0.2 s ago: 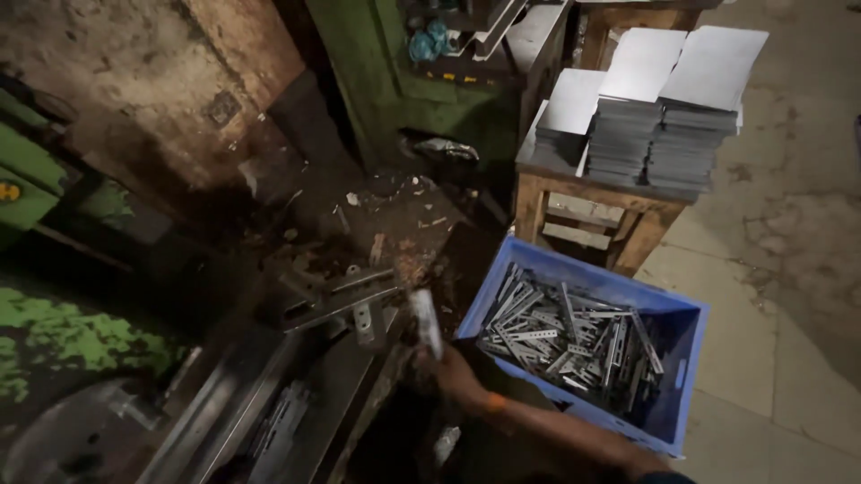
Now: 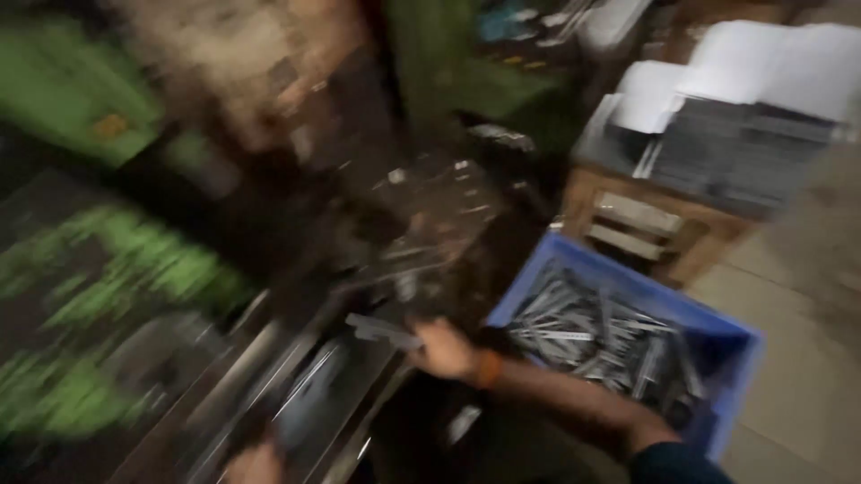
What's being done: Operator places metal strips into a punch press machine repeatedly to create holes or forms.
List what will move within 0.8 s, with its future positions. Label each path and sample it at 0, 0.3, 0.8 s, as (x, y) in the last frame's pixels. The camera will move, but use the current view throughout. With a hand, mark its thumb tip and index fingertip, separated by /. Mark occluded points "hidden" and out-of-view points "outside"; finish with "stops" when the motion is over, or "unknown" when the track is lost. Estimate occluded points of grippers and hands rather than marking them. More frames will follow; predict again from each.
perforated metal strip: (383, 332) (291, 396) (281, 413)
right hand: (412, 352)/(410, 330) (324, 364)/(298, 357) (318, 380)/(302, 372)

